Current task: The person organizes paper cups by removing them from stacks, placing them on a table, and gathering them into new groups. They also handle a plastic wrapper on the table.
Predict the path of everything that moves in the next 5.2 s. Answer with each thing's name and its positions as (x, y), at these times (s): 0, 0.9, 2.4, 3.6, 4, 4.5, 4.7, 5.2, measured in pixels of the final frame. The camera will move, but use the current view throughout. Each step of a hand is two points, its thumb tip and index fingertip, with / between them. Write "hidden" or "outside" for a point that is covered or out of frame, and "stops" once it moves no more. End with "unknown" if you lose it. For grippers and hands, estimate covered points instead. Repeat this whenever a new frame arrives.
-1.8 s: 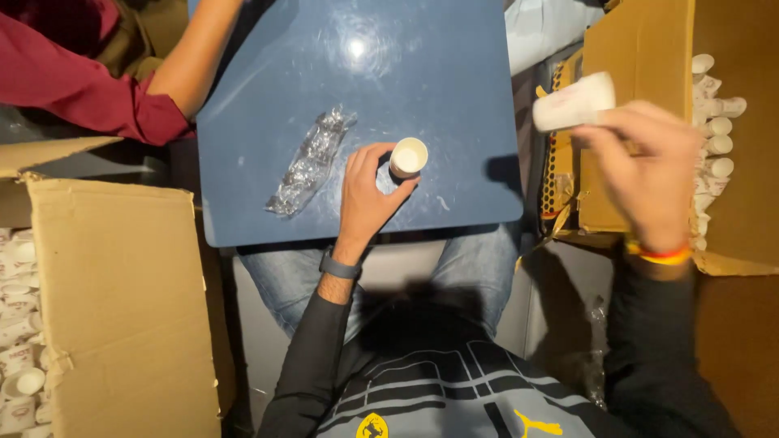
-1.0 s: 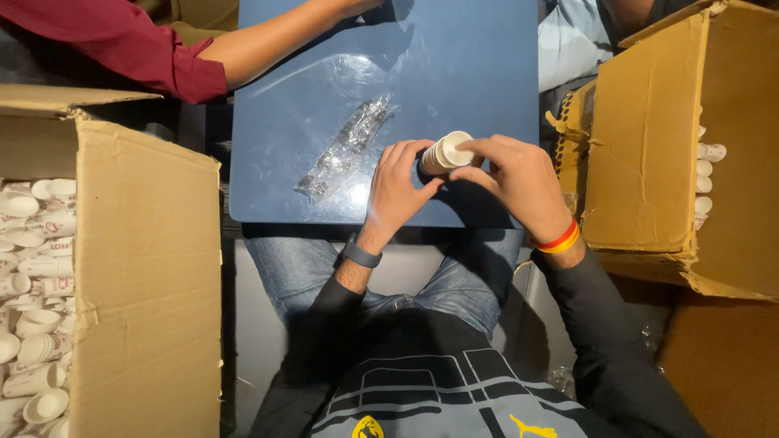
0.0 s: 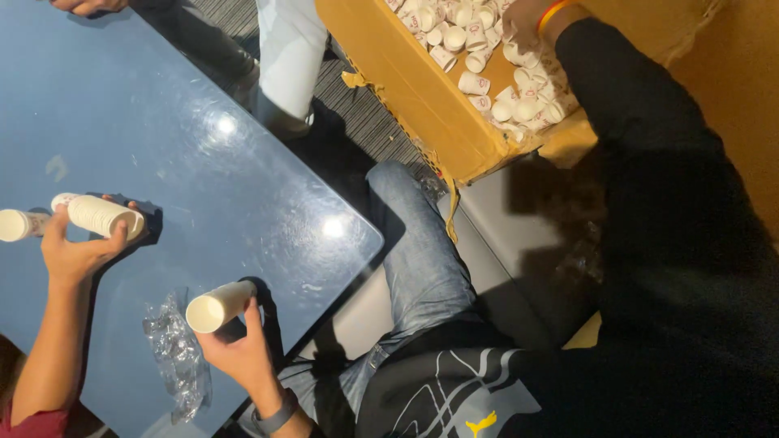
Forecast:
tall stack of paper cups: (220, 307) (229, 292) (237, 319) stops
white paper cup: hidden hidden hidden hidden hidden outside (165, 430) hidden
left hand: (262, 290)/(225, 288) (258, 287)/(220, 285) outside outside/(246, 436) outside/(243, 437) outside/(243, 435) outside/(236, 437) outside/(234, 437)

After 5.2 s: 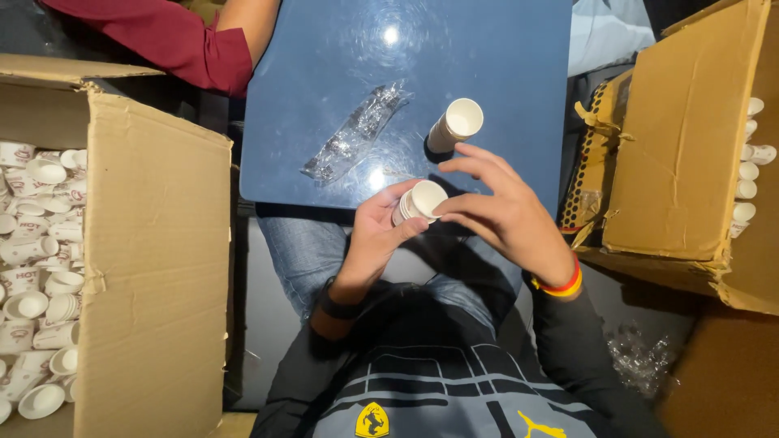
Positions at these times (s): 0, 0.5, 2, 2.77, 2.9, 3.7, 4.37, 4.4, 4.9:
tall stack of paper cups: (455, 127) (455, 127) (455, 127) (455, 127) (455, 127) (460, 125) (525, 238) (518, 240) (452, 240)
clear plastic sleeve: (354, 133) (354, 133) (382, 117) (466, 270) (449, 280) (396, 259) (427, 246) (426, 247) (409, 248)
short stack of paper cups: (419, 203) (409, 183) stops
left hand: (422, 220)/(420, 181) (430, 202)/(398, 174) (379, 147)/(358, 110) (473, 287)/(462, 228) (454, 281)/(449, 226) (433, 277)/(409, 234) (444, 255)/(431, 218) (444, 255)/(431, 219) (447, 265)/(430, 224)
right hand: (448, 223)/(441, 207) (479, 155)/(479, 131) (486, 176)/(530, 117) (513, 344)/(581, 325) (469, 306)/(499, 283) (435, 157)/(500, 98) (477, 267)/(616, 186) (471, 268)/(602, 191) (429, 271)/(482, 209)

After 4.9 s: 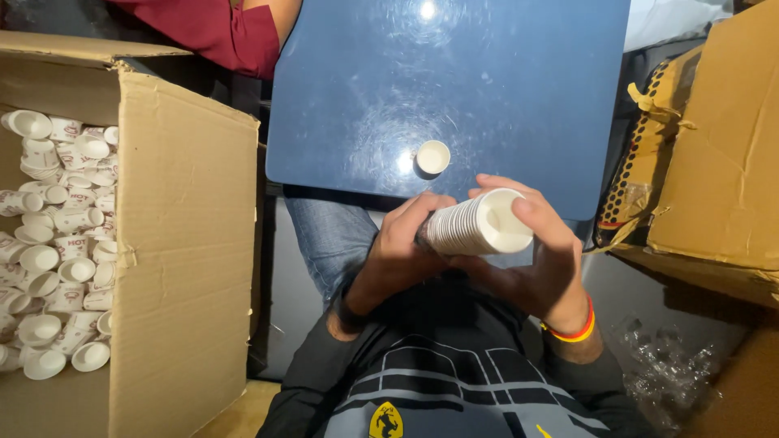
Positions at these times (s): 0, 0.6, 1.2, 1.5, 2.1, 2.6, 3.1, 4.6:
tall stack of paper cups: (475, 225) (443, 239) (444, 239) (448, 244) (464, 221) (514, 223) (530, 240) (567, 149)
clear plastic sleeve: (428, 234) (442, 244) (447, 248) (452, 254) (474, 220) (528, 226) (549, 243) (592, 159)
left hand: (467, 253)/(453, 209) (470, 255)/(456, 215) (480, 267)/(466, 208) (477, 285)/(478, 194) (474, 271)/(456, 175) (508, 220)/(518, 202) (539, 239)/(547, 212) (533, 174)/(541, 163)
right hand: (448, 260)/(514, 200) (436, 305)/(456, 238) (485, 261)/(484, 228) (488, 256)/(492, 243) (503, 251)/(509, 237) (555, 236)/(560, 224) (587, 225)/(592, 208) (634, 192)/(688, 203)

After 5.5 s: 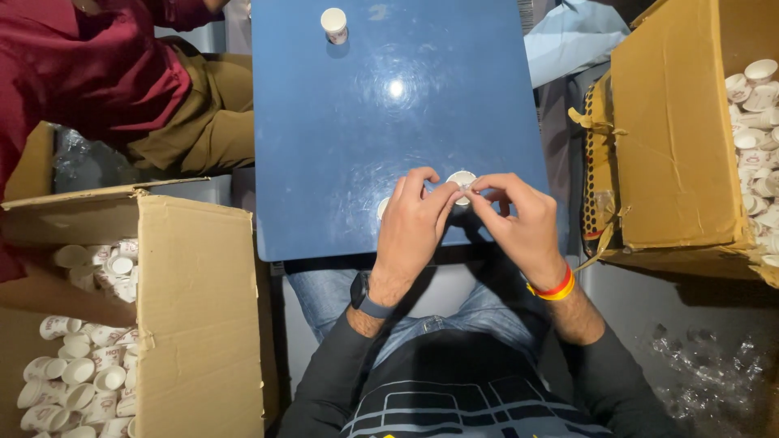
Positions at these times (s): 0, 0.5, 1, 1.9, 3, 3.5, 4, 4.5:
tall stack of paper cups: (461, 190) (454, 187) (450, 185) (457, 80) (391, 7) hidden hidden hidden
clear plastic sleeve: (461, 190) (454, 187) (450, 185) (462, 84) (392, 9) hidden hidden hidden
short stack of paper cups: (383, 209) (383, 209) (383, 209) (383, 209) (396, 197) (381, 206) stops
left hand: (458, 198)/(454, 187) (453, 215)/(447, 198) (449, 212)/(445, 194) (424, 218)/(388, 161) (416, 203)/(394, 176) (394, 210)/(379, 181) (394, 209)/(373, 177) (396, 212)/(374, 174)
right hand: (470, 194)/(478, 184) (456, 215)/(454, 189) (453, 210)/(450, 195) (469, 119)/(487, 67) (384, 31)/outside (410, 175)/(405, 166) (419, 173)/(413, 171) (396, 216)/(391, 201)

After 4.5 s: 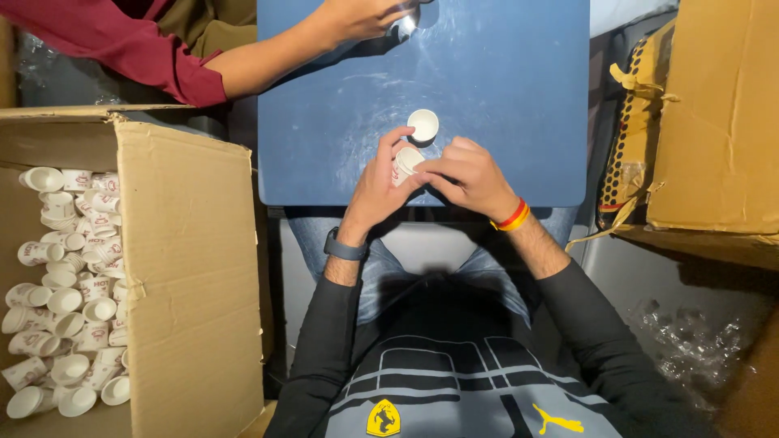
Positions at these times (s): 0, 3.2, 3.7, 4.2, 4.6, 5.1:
small stack of paper cups: hidden hidden hidden outside (456, 201) (428, 188)
few nested paper cups: hidden hidden hidden outside (507, 173) (480, 178)
white printed paper cup: hidden hidden hidden hidden (485, 150) (469, 150)
white printed paper cup: hidden hidden hidden hidden (452, 167) (432, 165)
left hand: (426, 171)/(406, 125) (426, 138)/(405, 102) (417, 136)/(395, 103) (482, 244)/(465, 201) (477, 214)/(461, 169) (441, 191)/(430, 171)

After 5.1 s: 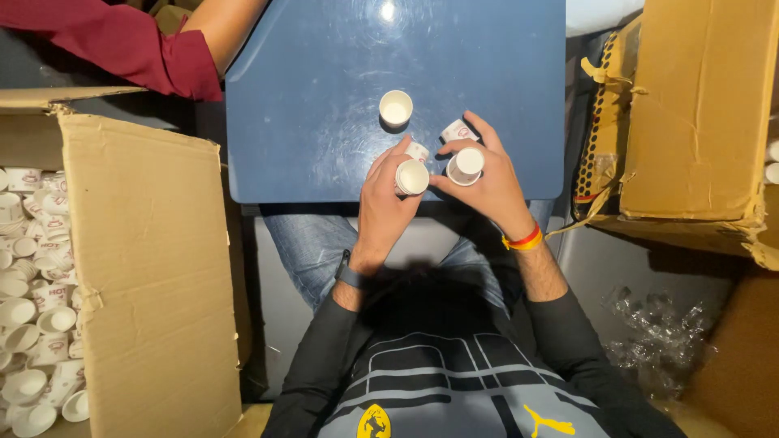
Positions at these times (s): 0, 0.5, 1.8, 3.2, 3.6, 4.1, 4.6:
small stack of paper cups: (411, 178) (401, 183) (404, 114) (379, 168) (376, 169) (365, 163) (401, 119)
few nested paper cups: (465, 165) (510, 151) hidden hidden (514, 148) (514, 148) (497, 154)
white printed paper cup: (458, 131) (458, 131) (488, 127) hidden hidden hidden hidden
left hand: (425, 180)/(413, 160) (420, 172)/(404, 164) (416, 131)/(402, 101) (393, 173)/(387, 145) (395, 177)/(380, 142) (386, 171)/(364, 136) (422, 133)/(397, 95)
right hand: (433, 181)/(445, 152) (478, 161)/(499, 143) (465, 155)/(472, 125) (434, 112)/(433, 97) (421, 127)/(416, 113) (418, 132)/(413, 118) (467, 160)/(477, 120)

